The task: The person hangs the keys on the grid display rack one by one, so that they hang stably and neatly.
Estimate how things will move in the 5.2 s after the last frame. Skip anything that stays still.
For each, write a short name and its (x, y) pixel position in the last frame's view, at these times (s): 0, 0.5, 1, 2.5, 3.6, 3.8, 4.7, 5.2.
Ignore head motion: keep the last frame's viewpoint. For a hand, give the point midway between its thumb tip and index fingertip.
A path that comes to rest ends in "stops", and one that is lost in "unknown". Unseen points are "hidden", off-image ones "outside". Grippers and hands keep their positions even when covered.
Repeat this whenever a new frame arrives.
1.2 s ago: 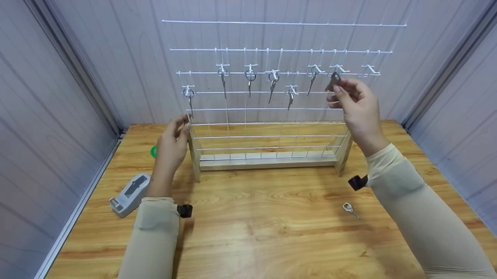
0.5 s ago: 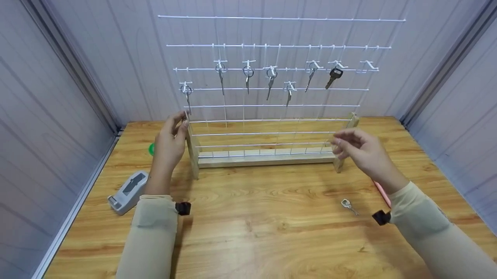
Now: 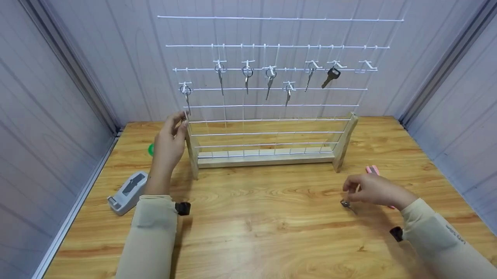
silver key with ring: (347, 205) (346, 204) (346, 203) hidden hidden hidden (332, 171) (346, 147)
right hand: (342, 195) (345, 202) (344, 203) (338, 197) (334, 197) (331, 194) (334, 165) (351, 140)

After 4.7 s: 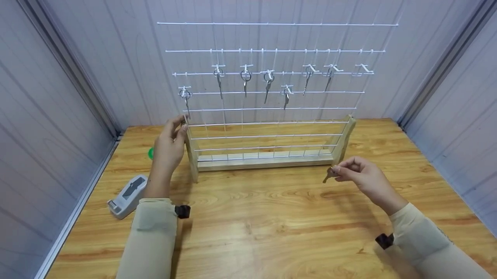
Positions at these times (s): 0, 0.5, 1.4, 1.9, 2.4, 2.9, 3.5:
silver key with ring: (330, 174) (344, 149) (362, 95) (365, 80) (362, 79) (356, 78) (354, 79)
right hand: (333, 167) (349, 142) (370, 85) (373, 70) (367, 69) (364, 71) (360, 75)

